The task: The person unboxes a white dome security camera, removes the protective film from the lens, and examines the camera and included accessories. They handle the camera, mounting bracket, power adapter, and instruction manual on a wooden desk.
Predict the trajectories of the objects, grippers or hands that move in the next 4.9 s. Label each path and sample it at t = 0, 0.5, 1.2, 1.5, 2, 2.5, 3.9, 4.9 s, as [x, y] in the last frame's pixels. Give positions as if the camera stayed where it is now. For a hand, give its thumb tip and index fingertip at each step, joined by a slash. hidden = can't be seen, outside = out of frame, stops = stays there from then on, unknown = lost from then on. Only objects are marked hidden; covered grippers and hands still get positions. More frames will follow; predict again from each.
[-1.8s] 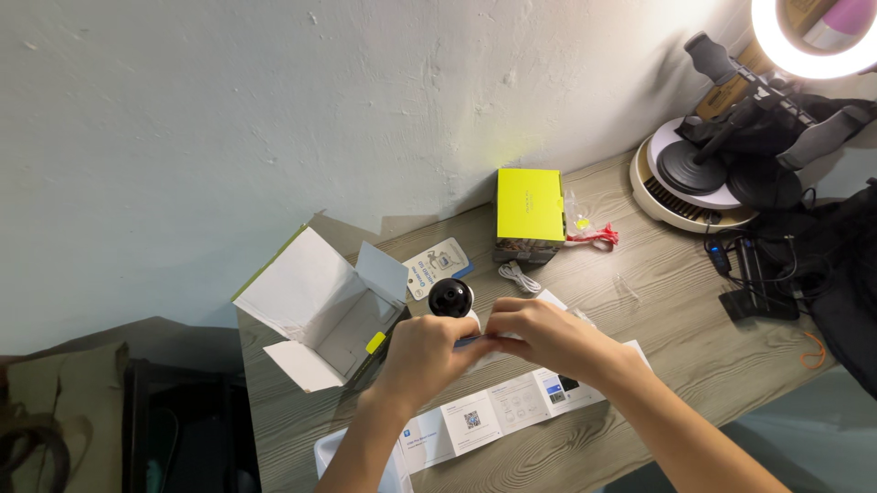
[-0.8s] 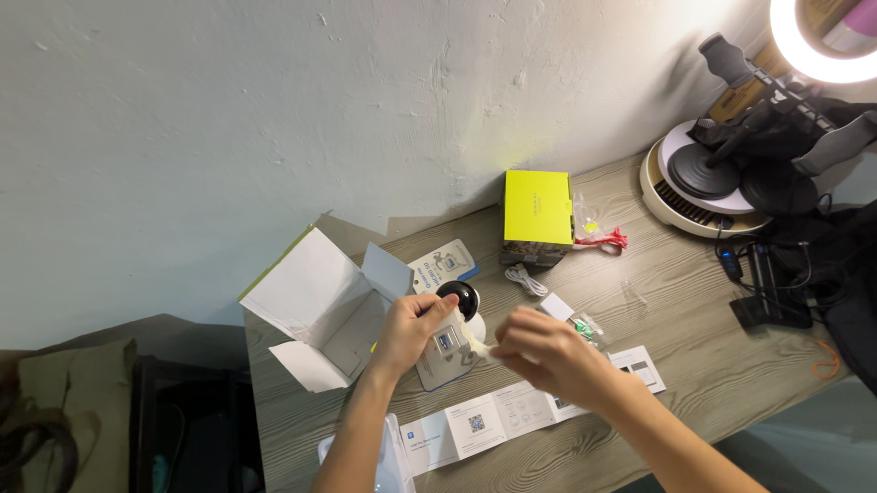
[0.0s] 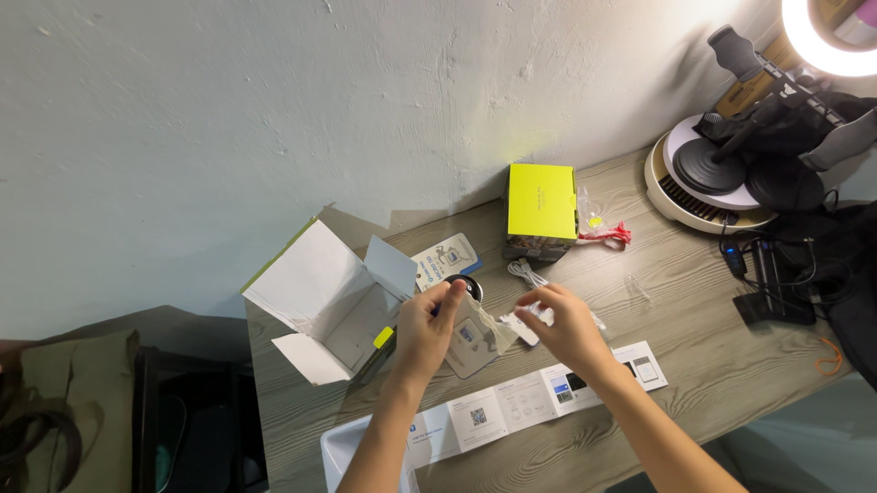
white and blue cardboard memory card package: [476, 338] [481, 301] [493, 304] [501, 314] [497, 298] [509, 304] hidden [526, 297]
small blue microSD card: [467, 334] [483, 312] [482, 310] [482, 309] [482, 308] hidden hidden [502, 306]
small clear plastic card blister: hidden hidden hidden hidden [480, 308] [490, 315] [501, 301] [499, 308]
left hand: [462, 283]/[445, 321] [509, 323]/[471, 307] [497, 320]/[499, 316] [491, 314]/[496, 325] [474, 307]/[490, 323] [495, 313]/[492, 334] [489, 296]/[510, 287] [495, 306]/[502, 309]
right hand: [519, 315]/[522, 306] [512, 320]/[504, 320] [504, 328]/[498, 333] [508, 323]/[500, 327] [527, 301]/[523, 277] [508, 315]/[503, 292] [519, 324]/[519, 306] [513, 303]/[505, 309]

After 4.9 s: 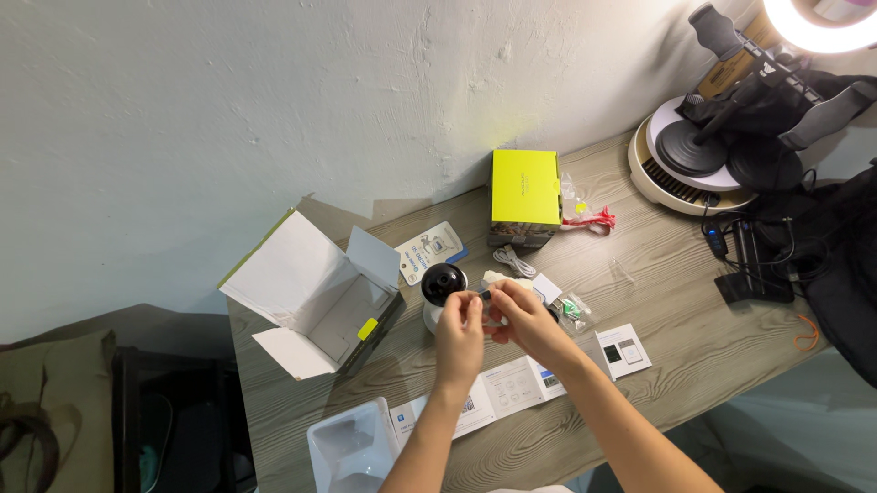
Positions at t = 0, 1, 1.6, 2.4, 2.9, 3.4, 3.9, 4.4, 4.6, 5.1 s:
left hand: [478, 295]/[485, 298] [483, 295]/[487, 294] [479, 300]/[488, 297] [464, 299]/[480, 302] [477, 299]/[485, 294] [469, 306]/[481, 298] [464, 307]/[478, 295] [469, 303]/[484, 289] [466, 304]/[482, 286] [464, 304]/[470, 277]
right hand: [497, 292]/[489, 298] [497, 300]/[496, 293] [509, 300]/[504, 285] [508, 305]/[498, 303] [508, 310]/[493, 299] [506, 315]/[491, 302] [503, 316]/[489, 297] [510, 307]/[493, 294] [506, 313]/[491, 300] [499, 315]/[488, 302]

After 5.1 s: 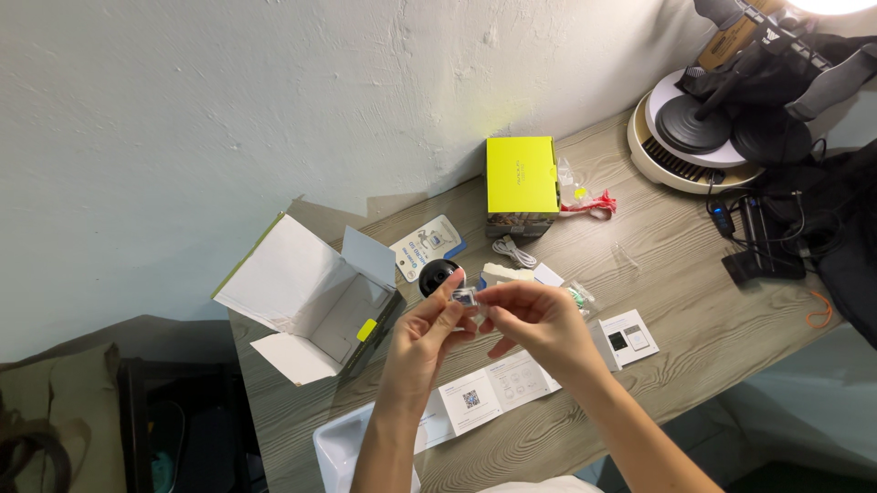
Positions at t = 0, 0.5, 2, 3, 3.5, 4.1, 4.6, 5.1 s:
small blue microSD card: [465, 297] hidden hidden hidden [455, 335] [444, 344] [470, 333] [496, 322]
small clear plastic card blister: [466, 297] [475, 304] [473, 303] [458, 300] [521, 288] [516, 284] hidden hidden
left hand: [456, 305]/[462, 276] [478, 303]/[468, 277] [456, 303]/[461, 279] [443, 300]/[460, 279] [449, 323]/[469, 303] [399, 331]/[455, 312] [409, 324]/[463, 313] [460, 307]/[415, 275]
right hand: [493, 314]/[481, 300] [478, 313]/[476, 316] [485, 298]/[480, 315] [473, 315]/[469, 303] [529, 281]/[523, 276] [520, 301]/[515, 288] [463, 348]/[461, 338] [506, 325]/[497, 319]

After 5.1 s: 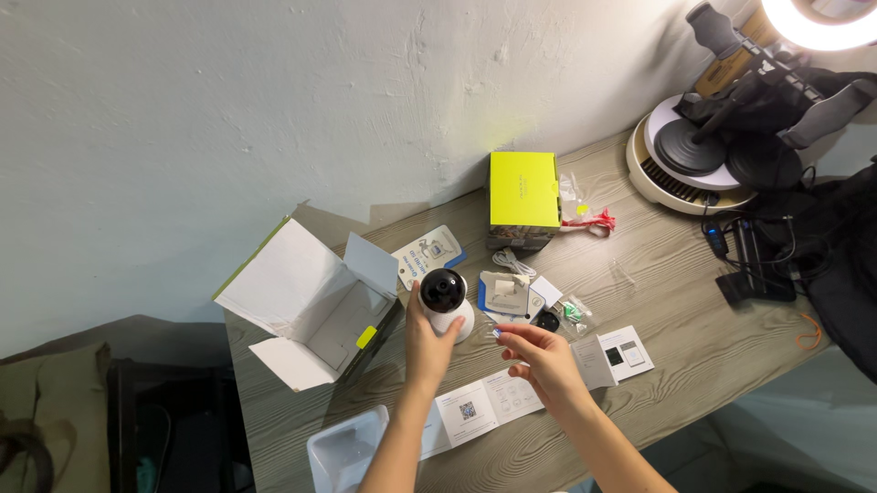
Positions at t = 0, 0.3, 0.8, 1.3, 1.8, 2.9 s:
white dome security camera: [445, 303] [449, 306] [458, 312] [465, 324] [477, 330] [450, 324]
small blue microSD card: [496, 333] [498, 331] [494, 312] [479, 316] [487, 318] [474, 321]
left hand: [460, 317]/[416, 283] [453, 309]/[438, 294] [448, 308]/[462, 303] [442, 316]/[453, 293] [461, 305]/[433, 284] [465, 337]/[412, 284]
right hand: [505, 336]/[497, 330] [505, 334]/[499, 330] [505, 317]/[499, 317] [490, 325]/[481, 322] [500, 320]/[491, 316] [492, 326]/[487, 320]

